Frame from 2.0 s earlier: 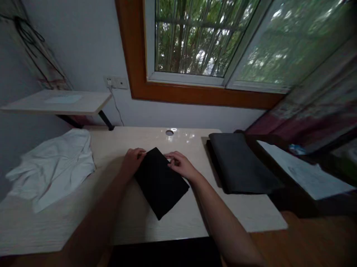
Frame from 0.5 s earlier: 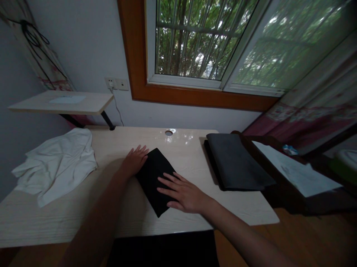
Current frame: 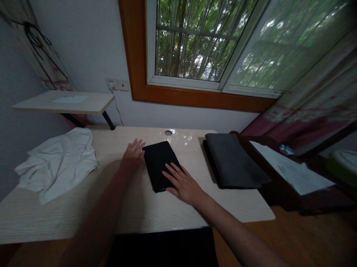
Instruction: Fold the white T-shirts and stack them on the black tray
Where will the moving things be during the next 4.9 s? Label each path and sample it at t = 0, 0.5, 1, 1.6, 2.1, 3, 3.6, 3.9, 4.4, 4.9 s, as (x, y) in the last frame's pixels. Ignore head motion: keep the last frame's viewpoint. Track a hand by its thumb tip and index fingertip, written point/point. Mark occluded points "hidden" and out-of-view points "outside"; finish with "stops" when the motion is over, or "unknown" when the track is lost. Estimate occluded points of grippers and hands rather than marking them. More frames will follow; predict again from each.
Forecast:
left hand: (144, 152)/(146, 144) (153, 160)/(158, 153) (153, 160)/(157, 153) (153, 160)/(157, 152) (154, 161)/(157, 153) (154, 160)/(157, 154) (146, 154)/(148, 146) (148, 154)/(151, 147) (149, 155)/(151, 152) (154, 161)/(157, 155)
right hand: (167, 190)/(163, 173) (168, 195)/(160, 183) (154, 194)/(147, 180) (165, 176)/(158, 167) (161, 155)/(161, 146) (176, 164)/(176, 154) (181, 168)/(178, 158) (180, 169)/(175, 162) (181, 169)/(176, 168) (180, 168)/(174, 166)

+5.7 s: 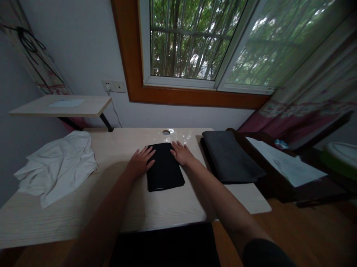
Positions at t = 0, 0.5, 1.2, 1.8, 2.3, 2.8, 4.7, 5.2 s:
folded black garment: (165, 166) (165, 166) (165, 166) (165, 170) (164, 177) (160, 173) (229, 150) (229, 151)
left hand: (154, 161)/(157, 151) (154, 161)/(156, 151) (148, 156)/(148, 147) (153, 152)/(140, 146) (153, 155)/(142, 143) (147, 152)/(143, 141) (151, 157)/(153, 146) (151, 158)/(154, 148)
right hand: (171, 151)/(170, 144) (163, 162)/(164, 152) (178, 166)/(173, 158) (179, 169)/(174, 162) (177, 170)/(173, 161) (169, 163)/(165, 159) (238, 142)/(239, 134) (240, 152)/(243, 140)

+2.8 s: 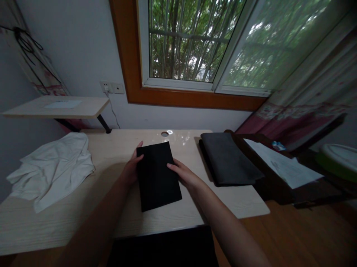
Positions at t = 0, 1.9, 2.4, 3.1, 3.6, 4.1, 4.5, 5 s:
folded black garment: (158, 176) (227, 152) (227, 153) stops
left hand: (145, 154)/(141, 142) (149, 159)/(151, 148) (149, 160)/(152, 149) (150, 160)/(154, 151) (150, 160)/(155, 152) stops
right hand: (167, 165)/(163, 161) (236, 144)/(237, 136) (238, 153)/(240, 142) (219, 145)/(217, 138) (204, 140)/(204, 134) (212, 153)/(212, 144) (218, 165)/(216, 153) (207, 147)/(206, 138)

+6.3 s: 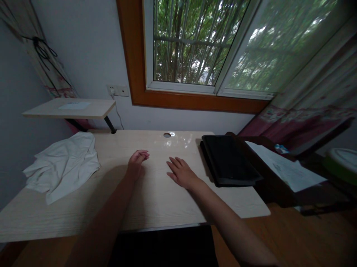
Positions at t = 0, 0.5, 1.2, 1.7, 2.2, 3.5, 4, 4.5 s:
white T-shirt: (66, 163) (66, 163) (66, 163) (66, 163) hidden (143, 163) (164, 161) (163, 158)
left hand: (146, 155)/(147, 152) (145, 154)/(146, 153) (146, 155)/(148, 153) (110, 150)/(108, 143) unknown
right hand: (169, 173)/(167, 163) (170, 166)/(167, 160) (176, 159)/(171, 158) (182, 156)/(177, 155) (179, 158)/(174, 158) (175, 167)/(173, 161) (200, 153)/(197, 150) (202, 156)/(206, 146)

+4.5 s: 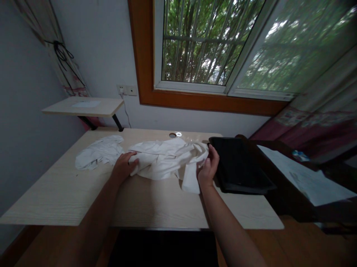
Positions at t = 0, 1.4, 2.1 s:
white T-shirt: (167, 159) (176, 162) (172, 160)
left hand: (138, 160)/(137, 154) (136, 159)/(144, 157) (135, 159)/(140, 151)
right hand: (207, 159)/(213, 148) (205, 155)/(201, 150) (159, 178)/(154, 166)

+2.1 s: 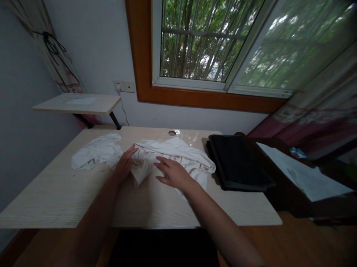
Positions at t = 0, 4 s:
white T-shirt: (173, 159) (156, 161)
left hand: (135, 158)/(139, 149) (116, 153)/(116, 149)
right hand: (159, 177)/(154, 165) (169, 157)/(167, 151)

